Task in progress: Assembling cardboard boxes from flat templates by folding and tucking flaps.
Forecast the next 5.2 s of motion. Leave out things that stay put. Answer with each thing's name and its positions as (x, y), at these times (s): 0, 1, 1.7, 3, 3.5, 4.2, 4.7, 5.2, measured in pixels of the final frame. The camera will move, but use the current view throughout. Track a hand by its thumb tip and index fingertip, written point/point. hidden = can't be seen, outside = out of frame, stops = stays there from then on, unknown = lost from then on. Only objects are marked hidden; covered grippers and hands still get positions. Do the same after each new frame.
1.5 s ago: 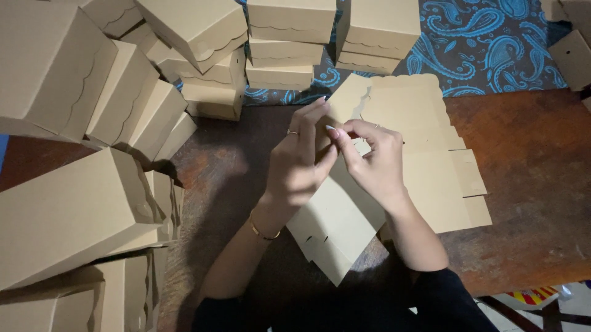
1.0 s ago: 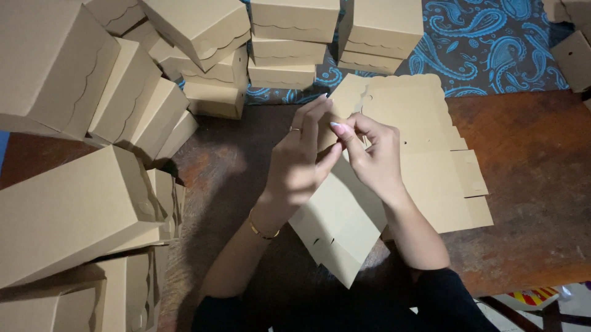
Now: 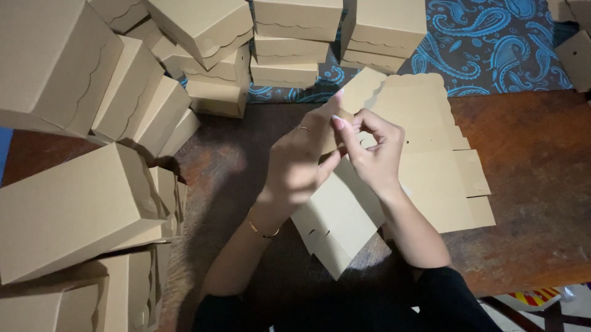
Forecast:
brown cardboard box with scalloped lid: (340, 180) (300, 125) (312, 134) (298, 139) (289, 117) (280, 113) (277, 113) (274, 107)
left hand: (338, 148)/(337, 95) (248, 110)/(181, 51) (257, 95)/(185, 56) (299, 122)/(284, 101) (317, 121)/(295, 96) (327, 129)/(306, 94) stops
right hand: (339, 119)/(346, 137) (366, 110)/(370, 108) (363, 121)/(357, 112) (340, 145)/(355, 84) (360, 109)/(364, 113) (342, 114)/(348, 118) stops

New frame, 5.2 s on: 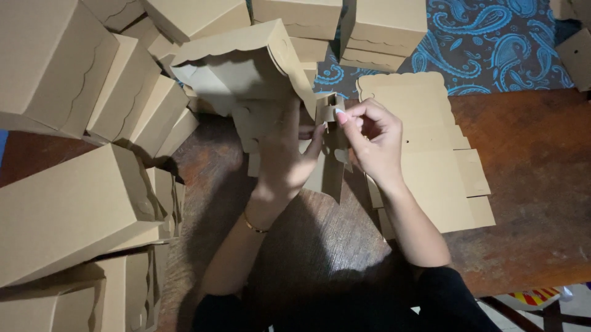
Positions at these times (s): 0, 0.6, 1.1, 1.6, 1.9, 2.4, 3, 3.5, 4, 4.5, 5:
brown cardboard box with scalloped lid: (272, 106) (274, 106) (281, 103) (282, 104) (287, 104) (295, 101) (360, 114) (315, 107) (342, 128) (343, 125) (361, 111)
left hand: (322, 129)/(303, 96) (325, 130)/(308, 98) (317, 126)/(293, 83) (326, 128)/(304, 92) (330, 130)/(311, 92) (329, 132)/(324, 93) (285, 115)/(291, 90) (286, 117)/(280, 72) (311, 139)/(323, 90) (300, 108)/(295, 119) (331, 126)/(317, 129)
right hand: (339, 113)/(342, 118) (328, 118)/(335, 125) (333, 111)/(348, 82) (332, 119)/(325, 92) (331, 118)/(329, 94) (346, 105)/(348, 86) (434, 71)/(406, 80) (402, 86)/(366, 111) (384, 89)/(352, 104) (352, 114)/(351, 94) (352, 129)/(348, 149)

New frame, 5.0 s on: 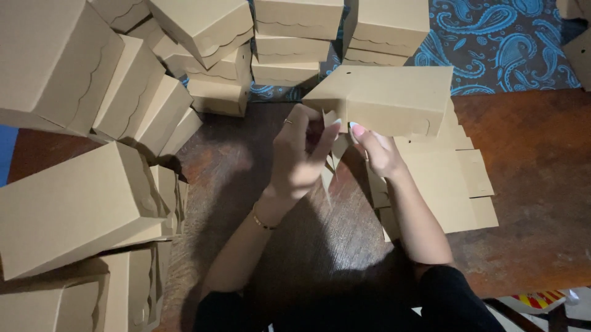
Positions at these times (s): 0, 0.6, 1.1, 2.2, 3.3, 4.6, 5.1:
brown cardboard box with scalloped lid: (365, 111) (366, 114) (366, 117) (342, 137) (336, 137) (306, 130) (309, 104)
left hand: (335, 125)/(321, 128) (329, 125)/(323, 133) (328, 132)/(315, 136) (294, 125)/(293, 134) (295, 130)/(288, 143) (368, 186)/(345, 170) (332, 150)/(321, 154)
right hand: (356, 129)/(352, 149) (347, 131)/(337, 117) (336, 128)/(333, 135) (302, 119)/(301, 146) (300, 130)/(300, 126) (344, 139)/(347, 138) (347, 131)/(346, 135)

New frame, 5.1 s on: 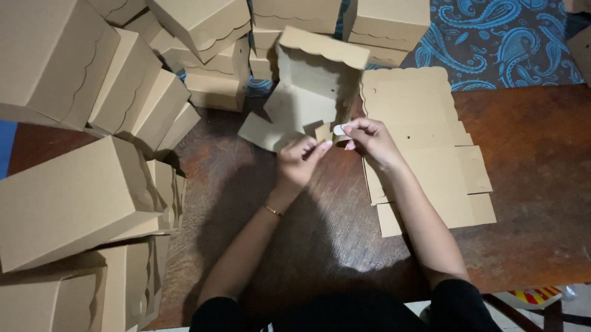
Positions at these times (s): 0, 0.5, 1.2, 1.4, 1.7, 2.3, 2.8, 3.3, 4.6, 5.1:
brown cardboard box with scalloped lid: (307, 100) (278, 108) (286, 103) (281, 101) (281, 101) (289, 100) (287, 107) (320, 92) (323, 105) (342, 104)
left hand: (329, 147)/(318, 151) (316, 132)/(309, 150) (312, 136)/(309, 138) (311, 131)/(301, 135) (314, 135)/(316, 127) (322, 135)/(321, 117) (323, 140)/(327, 122) (270, 128)/(259, 117) (290, 127)/(286, 138) (310, 134)/(306, 150)
right hand: (344, 128)/(343, 131) (326, 146)/(323, 149) (320, 146)/(318, 151) (319, 145)/(316, 143) (327, 140)/(323, 138) (330, 138)/(328, 138) (323, 139)/(328, 136) (356, 119)/(356, 121) (318, 153)/(329, 155) (326, 140)/(330, 145)

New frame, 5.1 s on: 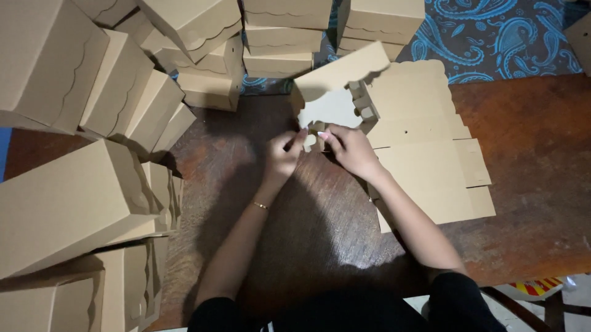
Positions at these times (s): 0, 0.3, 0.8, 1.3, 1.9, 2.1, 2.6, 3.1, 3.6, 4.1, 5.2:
brown cardboard box with scalloped lid: (337, 100) (350, 107) (350, 107) (350, 106) (349, 105) (349, 105) (349, 103) (346, 106) (347, 113) (324, 124) (313, 176)
left hand: (306, 131)/(303, 148) (314, 132)/(314, 147) (316, 136)/(315, 151) (314, 135)/(313, 150) (313, 133)/(311, 149) (314, 135)/(310, 148) (325, 141)/(319, 145) (327, 144)/(311, 153) (320, 146)/(306, 157) (294, 165)/(283, 175) (266, 178)/(265, 163)
right hand: (322, 136)/(326, 142) (326, 130)/(327, 140) (325, 132)/(327, 139) (323, 133)/(325, 139) (326, 135)/(326, 139) (322, 137)/(324, 140) (327, 141)/(328, 138) (327, 142)/(326, 141) (319, 143)/(315, 141) (332, 156)/(329, 149) (354, 162)/(350, 154)

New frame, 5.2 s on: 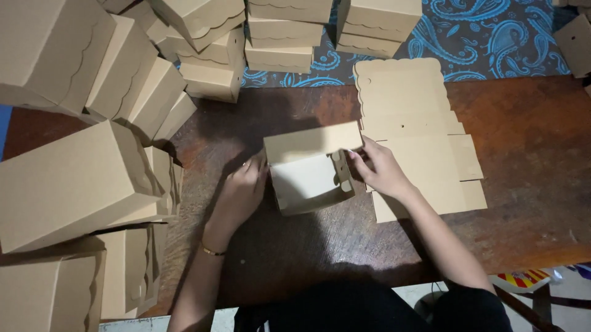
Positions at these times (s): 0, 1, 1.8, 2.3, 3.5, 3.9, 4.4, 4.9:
brown cardboard box with scalloped lid: (312, 169) (307, 176) (309, 181) (310, 185) (307, 186) (311, 187) (312, 185) (317, 181)
left hand: (266, 170)/(265, 156) (308, 215)/(303, 183) (300, 218)/(280, 191) (296, 220)/(280, 192) (288, 226)/(272, 195) (288, 205)/(270, 186) (279, 217)/(281, 202) (304, 228)/(279, 195)
right hand: (351, 157)/(348, 149) (335, 204)/(327, 170) (321, 211)/(315, 183) (320, 217)/(320, 186) (319, 221)/(316, 189) (320, 218)/(319, 187) (318, 220)/(318, 186) (322, 210)/(322, 183)

